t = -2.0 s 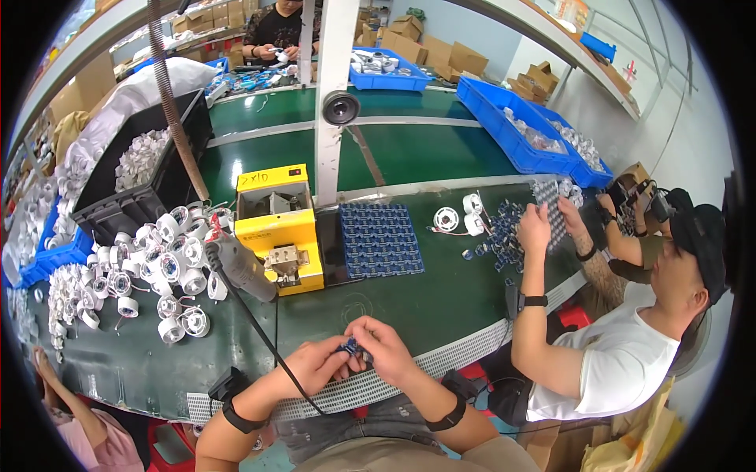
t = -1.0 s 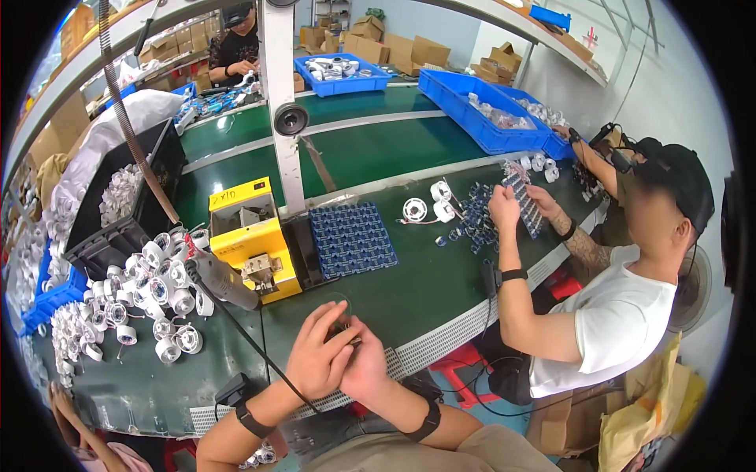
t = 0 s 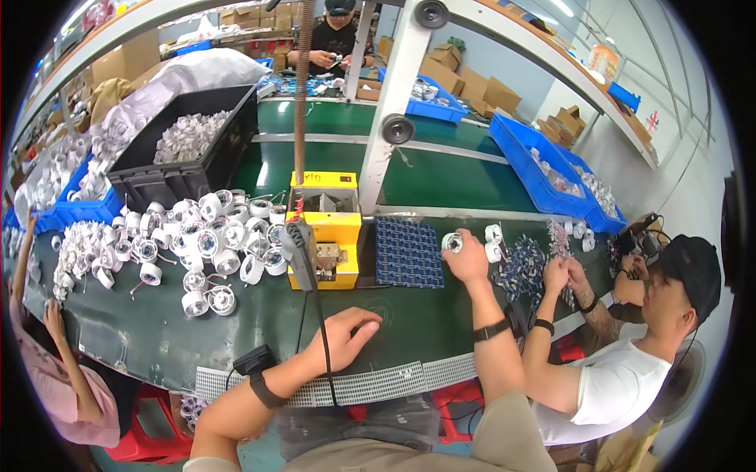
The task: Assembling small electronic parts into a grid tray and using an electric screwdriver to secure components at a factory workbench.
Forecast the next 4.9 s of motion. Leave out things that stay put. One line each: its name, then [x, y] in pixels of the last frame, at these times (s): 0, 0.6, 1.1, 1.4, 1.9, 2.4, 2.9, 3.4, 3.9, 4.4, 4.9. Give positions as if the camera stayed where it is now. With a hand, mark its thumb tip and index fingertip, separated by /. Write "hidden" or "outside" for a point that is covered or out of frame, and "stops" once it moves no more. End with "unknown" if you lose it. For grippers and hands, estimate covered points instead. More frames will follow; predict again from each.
white round housing with wired board: [452, 243] [333, 314] [334, 326] [332, 323] [331, 312] [334, 314] [323, 308] [328, 315] [334, 318] [311, 327] [313, 323]
gray electric screwdriver: [300, 253] [300, 253] [300, 253] [300, 253] [300, 253] [300, 253] [300, 253] [300, 253] [300, 253] [322, 242] [355, 210]
left hand: [374, 327]/[377, 316] [327, 317]/[341, 294] [335, 346]/[334, 311] [317, 306]/[329, 307] [317, 303]/[335, 291] [316, 304]/[336, 293] [312, 307]/[322, 281] [317, 313]/[334, 286] [339, 320]/[337, 289] [318, 327]/[327, 313] [320, 323]/[324, 312]
right hand: [444, 253]/[458, 232] [380, 283]/[370, 265] [356, 308]/[353, 316] [352, 313]/[352, 317] [358, 295]/[366, 297] [344, 306]/[354, 304] [359, 314]/[355, 299] [339, 320]/[337, 309] [342, 316]/[342, 301] [312, 272]/[337, 229] [354, 209]/[370, 184]

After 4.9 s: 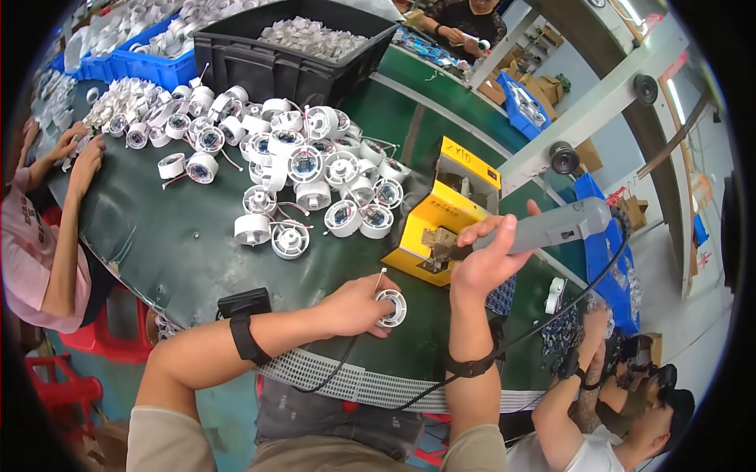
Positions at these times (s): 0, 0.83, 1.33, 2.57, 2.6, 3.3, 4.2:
white round housing with wired board: [389, 308] [388, 303] [387, 305] [317, 167] [317, 167] hidden hidden
white round housing with wired board: [558, 287] hidden hidden [551, 282] [547, 279] [441, 308] [405, 319]
white round housing with wired board: [553, 303] hidden hidden hidden hidden [438, 325] hidden
gray electric screwdriver: [541, 230] [520, 275] [497, 283] [471, 250] stops
left hand: [391, 308]/[395, 297] [392, 300]/[394, 293] [391, 300]/[394, 295] [331, 216]/[327, 182] [331, 221]/[331, 195] [382, 334]/[397, 310] [395, 298]/[408, 293]
right hand: [513, 218]/[531, 200] [490, 269]/[505, 239] [455, 281]/[476, 247] [538, 282]/[559, 280] [536, 282]/[556, 278] [424, 327]/[455, 292] [417, 337]/[426, 335]

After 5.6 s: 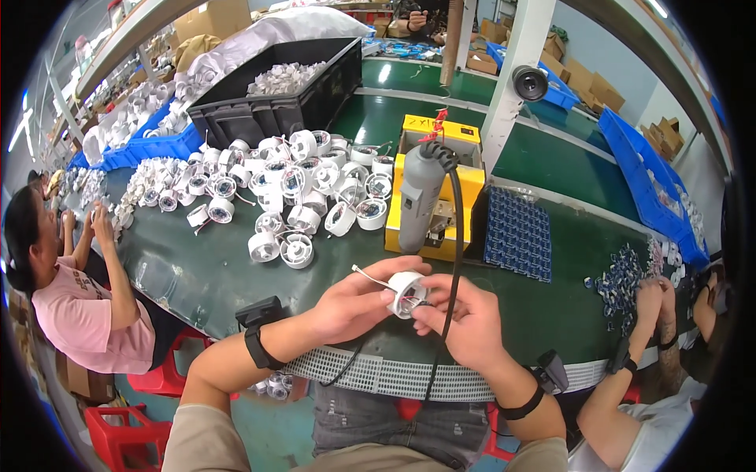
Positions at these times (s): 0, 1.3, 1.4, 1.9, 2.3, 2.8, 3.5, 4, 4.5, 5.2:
white round housing with wired board: [406, 294] [411, 291] [410, 292] [411, 292] [411, 294] [402, 279] [400, 279] [386, 272] [337, 219] [315, 233]
white round housing with wired board: hidden [484, 304] [484, 304] [484, 304] [484, 304] [484, 304] [484, 304] [484, 304] [458, 303] [401, 300]
gray electric screwdriver: [419, 197] [507, 177] [510, 171] [495, 166] [497, 172] [494, 212] [458, 225] [457, 224] [427, 198] [427, 198]
left hand: [391, 293]/[419, 262] [409, 290]/[420, 276] [408, 288]/[416, 275] [408, 288]/[416, 275] [409, 288]/[417, 275] [398, 276]/[404, 261] [394, 273]/[403, 263] [382, 265]/[384, 246] [353, 256]/[336, 223] [396, 285]/[421, 282]
right hand: [418, 310]/[418, 292] [491, 187]/[496, 151] [500, 156]/[499, 139] [474, 151]/[477, 146] [479, 155]/[482, 150] [476, 199]/[475, 177] [429, 229]/[434, 202] [403, 255]/[430, 212] [465, 319]/[468, 291] [432, 310]/[431, 290]

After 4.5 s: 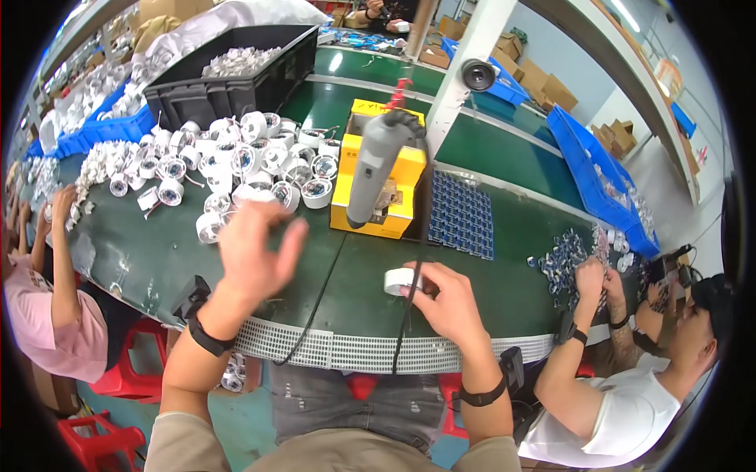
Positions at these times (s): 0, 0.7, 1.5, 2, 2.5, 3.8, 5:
white round housing with wired board: [282, 198] [262, 212] stops
white round housing with wired board: [402, 282] [345, 279] [343, 275] [345, 275] [349, 278] [360, 276] [385, 288]
gray electric screwdriver: [376, 169] [376, 169] [376, 169] [376, 169] [376, 169] [376, 169] [428, 140]
left hand: [298, 233]/[282, 201] [340, 262]/[364, 259] [332, 241]/[360, 254] [335, 244]/[360, 256] [343, 248]/[370, 259] [349, 275]/[374, 237] [369, 278]/[380, 273]
right hand: [409, 294]/[411, 268] [376, 285]/[374, 266] [376, 277]/[377, 274] [369, 295]/[372, 295] [377, 280]/[380, 284] [368, 284]/[372, 264] [418, 144]/[436, 120]

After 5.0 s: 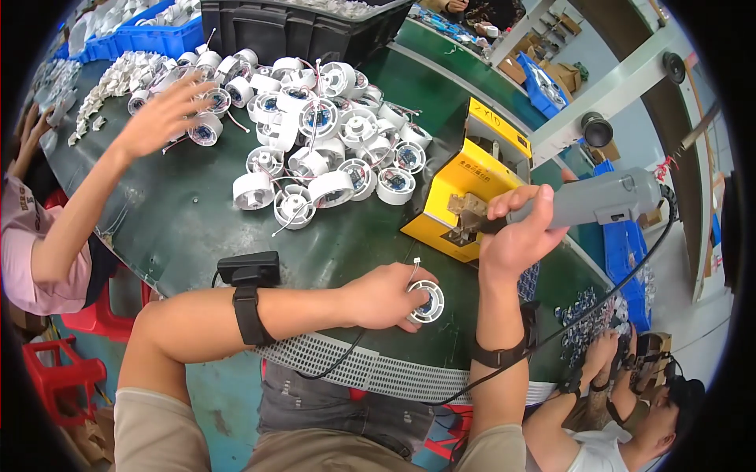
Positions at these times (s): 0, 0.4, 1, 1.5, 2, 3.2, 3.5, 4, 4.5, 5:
white round housing with wired board: [424, 301] [424, 297] [421, 296] [422, 295] [358, 180] hidden hidden hidden hidden hidden
gray electric screwdriver: [579, 203] [578, 205] [555, 272] [550, 276] [486, 196] stops
blue circuit board grid panel: [527, 277] [527, 277] [527, 277] [527, 277] [524, 253] [451, 336] [444, 354] [441, 386] [454, 415] [455, 423]
left hand: [426, 295]/[433, 290] [424, 293]/[430, 283] [424, 291]/[427, 282] [427, 290]/[427, 281] [361, 206]/[363, 169] [440, 286]/[446, 301] [432, 327]/[439, 319] [437, 358]/[454, 335] [489, 413]/[472, 402] [477, 415]/[475, 406]
right hand: [546, 187]/[562, 166] [535, 196]/[550, 173] [511, 270]/[525, 233] [491, 280]/[506, 242] [548, 244]/[544, 240] [497, 348]/[486, 351] [512, 334]/[504, 333] [490, 347]/[489, 355] [501, 395]/[504, 393] [496, 410]/[498, 405]

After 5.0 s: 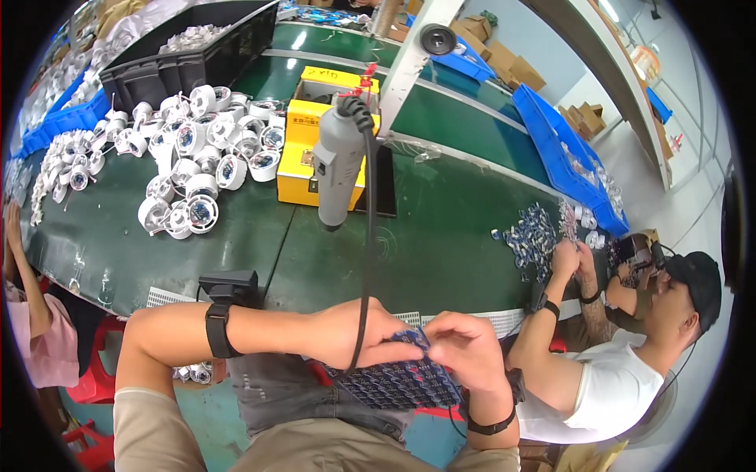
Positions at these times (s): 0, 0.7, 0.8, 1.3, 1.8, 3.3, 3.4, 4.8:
blue circuit board grid panel: [392, 373] [394, 372] [397, 372] [396, 370] [394, 365] [425, 371] [417, 369] [399, 374]
thin blue circuit board edge strip: hidden hidden hidden hidden hidden [498, 327] [488, 326] [480, 339]
left hand: [410, 358]/[409, 350] [411, 366]/[414, 353] [411, 368]/[413, 356] [408, 365]/[410, 350] [408, 358]/[410, 342] [414, 319]/[431, 286] [417, 331]/[430, 299] [408, 372]/[402, 361]
right hand: [429, 348]/[429, 342] [434, 373]/[436, 363] [436, 373]/[438, 365] [444, 384]/[446, 374] [452, 384]/[453, 376] [458, 336]/[455, 344] [451, 336]/[449, 343] [427, 364]/[430, 359]

